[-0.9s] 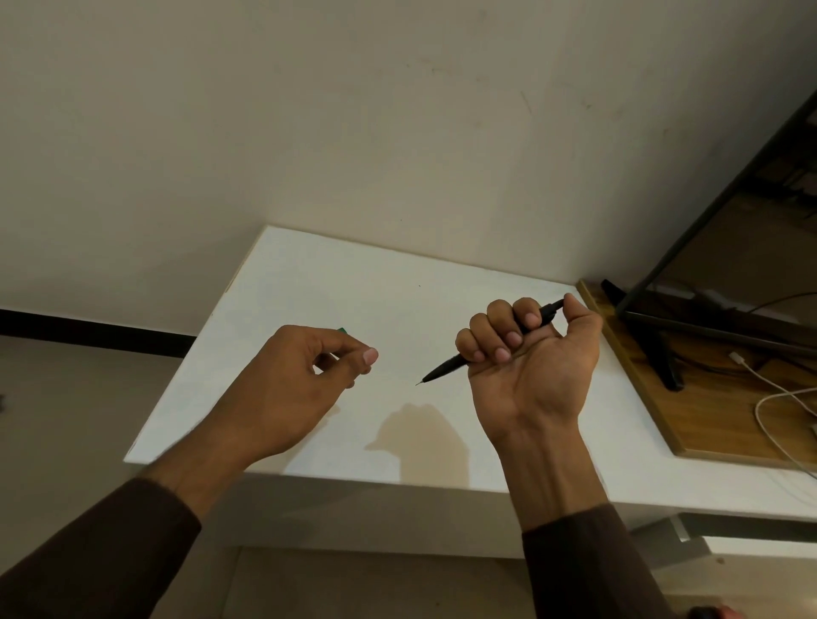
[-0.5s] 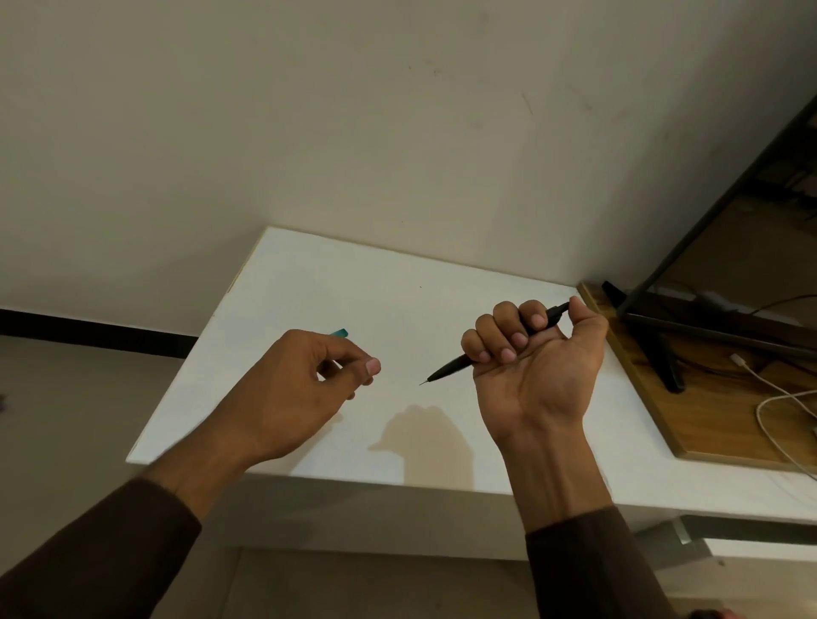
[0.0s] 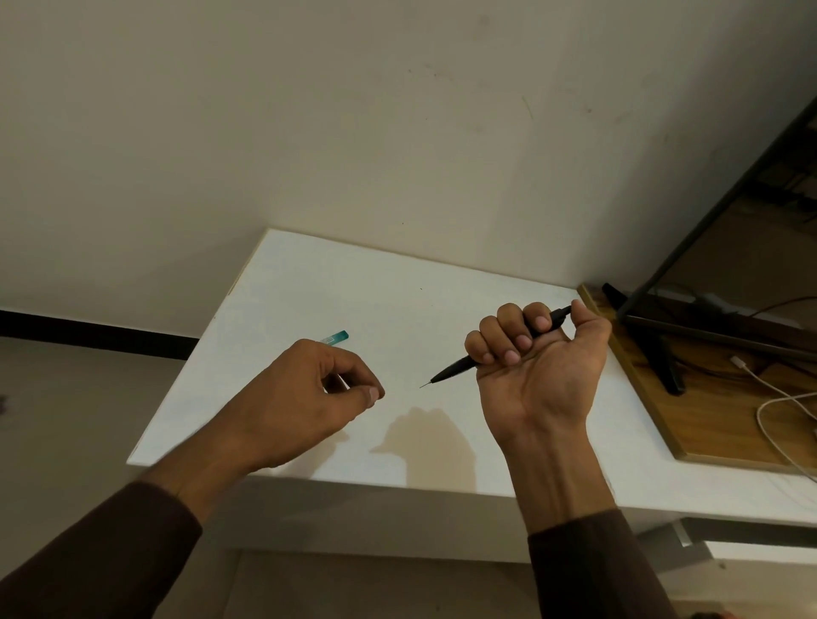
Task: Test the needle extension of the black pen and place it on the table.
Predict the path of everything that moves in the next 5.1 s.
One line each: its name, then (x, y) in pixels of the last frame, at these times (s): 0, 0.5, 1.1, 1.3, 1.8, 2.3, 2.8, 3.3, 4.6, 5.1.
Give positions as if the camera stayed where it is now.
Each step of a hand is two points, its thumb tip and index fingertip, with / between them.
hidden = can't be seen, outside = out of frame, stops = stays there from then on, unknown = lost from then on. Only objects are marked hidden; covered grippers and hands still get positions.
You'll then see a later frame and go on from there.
black pen: (500, 346) (501, 345) (500, 345) (500, 346) (498, 346) (496, 349) (493, 349) (485, 349) (469, 395) (413, 390)
small teal lead case: (320, 345) (320, 345) (320, 345) (320, 345) (320, 345) (320, 345) (320, 345) (320, 345) (322, 343) (356, 360)
left hand: (372, 388)/(383, 398) (379, 411)/(397, 410) (382, 413)/(401, 410) (380, 413)/(401, 407) (383, 417)/(404, 410) (382, 413)/(404, 407) (379, 416)/(408, 407) (377, 419)/(415, 397) (320, 344)/(311, 347) (346, 350)/(344, 343)
right hand: (566, 302)/(538, 332) (569, 303)/(538, 332) (565, 304)/(536, 332) (563, 307)/(535, 333) (562, 308)/(535, 332) (555, 310)/(534, 334) (552, 309)/(530, 333) (547, 309)/(524, 334) (470, 330)/(452, 358) (412, 352)/(420, 374)

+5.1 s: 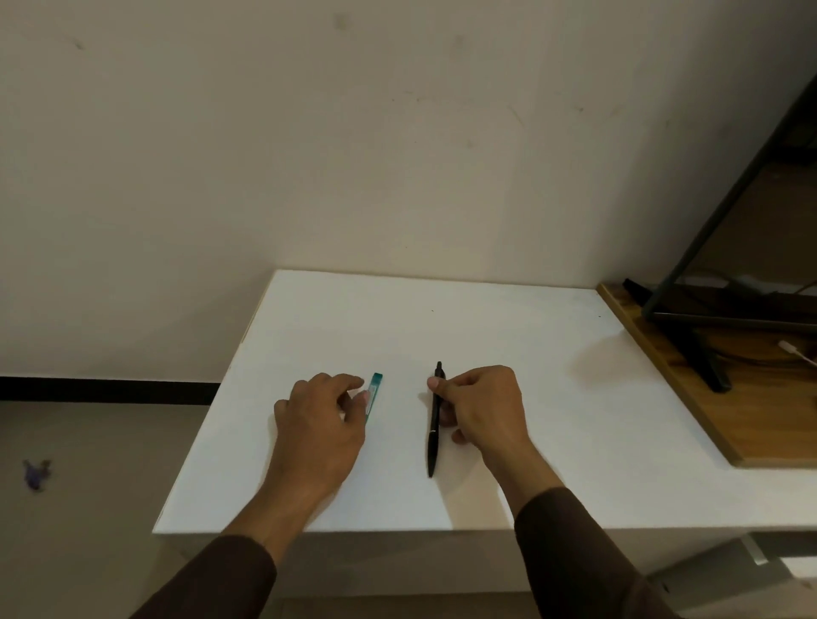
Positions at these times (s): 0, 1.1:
black pen: (435, 420) (439, 386)
small teal lead case: (371, 397) (378, 375)
left hand: (362, 387)/(360, 379) (380, 382)/(368, 366)

